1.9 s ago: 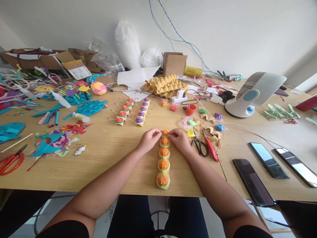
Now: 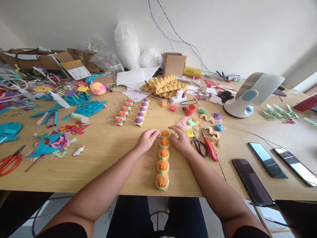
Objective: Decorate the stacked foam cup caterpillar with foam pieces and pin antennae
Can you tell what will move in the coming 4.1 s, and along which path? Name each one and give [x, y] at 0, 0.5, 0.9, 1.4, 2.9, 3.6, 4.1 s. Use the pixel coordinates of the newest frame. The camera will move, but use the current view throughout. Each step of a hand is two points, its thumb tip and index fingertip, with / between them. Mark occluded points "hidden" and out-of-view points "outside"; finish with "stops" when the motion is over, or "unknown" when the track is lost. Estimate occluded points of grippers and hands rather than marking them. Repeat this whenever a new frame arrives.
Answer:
left hand: [159, 131]/[160, 135] [163, 134]/[165, 138] [161, 134]/[162, 132] [163, 138]/[165, 137] [162, 135]/[161, 135] stops
right hand: [172, 134]/[167, 128] [163, 137]/[162, 135] [166, 135]/[165, 136] [164, 137]/[164, 140] [170, 135]/[165, 131] stops

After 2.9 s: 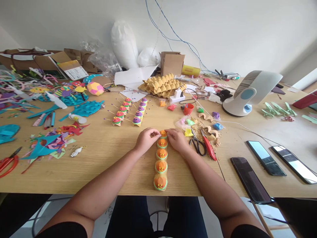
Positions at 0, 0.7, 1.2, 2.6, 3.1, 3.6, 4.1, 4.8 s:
left hand: [160, 135]/[159, 135] [160, 135]/[159, 136] [160, 135]/[159, 136] [159, 132]/[157, 125] [159, 132]/[159, 126] stops

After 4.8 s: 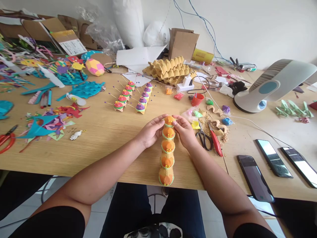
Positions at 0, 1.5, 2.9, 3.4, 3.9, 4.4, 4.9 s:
left hand: [165, 121]/[167, 116] [165, 120]/[165, 115] [163, 120]/[166, 114] [162, 120]/[160, 113] [161, 119]/[160, 113] [162, 122]/[161, 114] [163, 123]/[165, 118]
right hand: [173, 121]/[172, 117] [172, 123]/[170, 116] [172, 126]/[170, 115] [177, 128]/[171, 117] [184, 127]/[178, 126] [182, 129]/[181, 131] [187, 120]/[186, 122]

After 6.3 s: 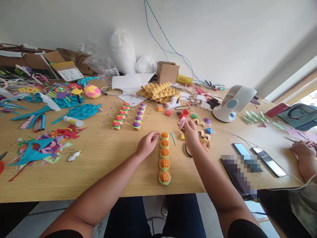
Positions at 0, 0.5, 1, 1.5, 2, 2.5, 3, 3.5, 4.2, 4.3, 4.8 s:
small clear bag of pink clay: [182, 122] [174, 132] [169, 137] [166, 134] [165, 133] [163, 136] [163, 136] [163, 136] [164, 137] [165, 137] [163, 140]
left hand: [158, 136]/[159, 134] [161, 139]/[162, 137] [165, 143]/[166, 143] [163, 140]/[163, 140] [164, 141]/[163, 141] [165, 143]/[164, 143] [164, 143]/[164, 143] [163, 143]/[164, 143] [165, 143]/[164, 142] [163, 142]/[164, 143] [161, 140]/[161, 143]
right hand: [184, 119]/[183, 122] [176, 132]/[177, 135] [171, 135]/[174, 139] [164, 144]/[167, 142] [165, 143]/[166, 143] [166, 143]/[165, 145] [165, 143]/[164, 145] [164, 145]/[166, 146] [166, 142]/[164, 143] [166, 142]/[165, 145] [165, 143]/[166, 148]

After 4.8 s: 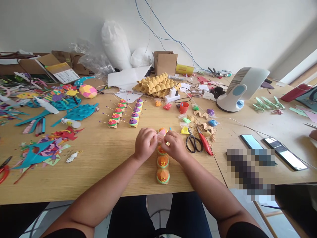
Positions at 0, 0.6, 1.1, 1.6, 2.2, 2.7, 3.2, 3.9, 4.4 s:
small clear bag of pink clay: [160, 136] [161, 132] [161, 133] [160, 129] [159, 133] [162, 132] [161, 134] stops
left hand: [157, 136]/[158, 139] [156, 132]/[156, 133] [161, 138]/[162, 133] [153, 130]/[153, 131] [159, 135]/[163, 133] [159, 135]/[164, 133] [161, 137]/[162, 138] [159, 135]/[162, 133] [160, 135]/[163, 132]
right hand: [162, 140]/[164, 145] [168, 131]/[164, 134] [167, 132]/[167, 135] [165, 135]/[165, 131] [167, 131]/[169, 136] [164, 135]/[165, 132] [163, 135]/[163, 133] [165, 135]/[165, 133] [161, 137]/[159, 130]

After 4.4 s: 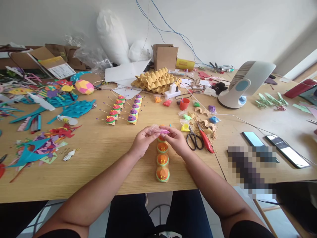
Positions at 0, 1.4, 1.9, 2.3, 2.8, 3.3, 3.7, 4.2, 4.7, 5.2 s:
small clear bag of pink clay: [158, 131] [160, 133] [158, 133] [158, 134] [160, 138] [157, 130] [157, 133] [160, 133] [157, 135] [159, 130]
left hand: [160, 132]/[162, 130] [161, 134]/[163, 131] [160, 135]/[159, 133] [160, 137]/[161, 135] [165, 144]/[159, 144] [157, 132]/[158, 131] [153, 130]/[156, 130] [156, 133]/[160, 135] [159, 139]/[158, 138] [156, 132]/[158, 130]
right hand: [161, 135]/[159, 128] [164, 132]/[163, 138] [162, 134]/[162, 137] [164, 135]/[165, 135] [164, 135]/[167, 137] [162, 136]/[164, 133] [160, 138]/[165, 139] [165, 134]/[166, 134] [165, 132]/[163, 139] [163, 133]/[163, 134]

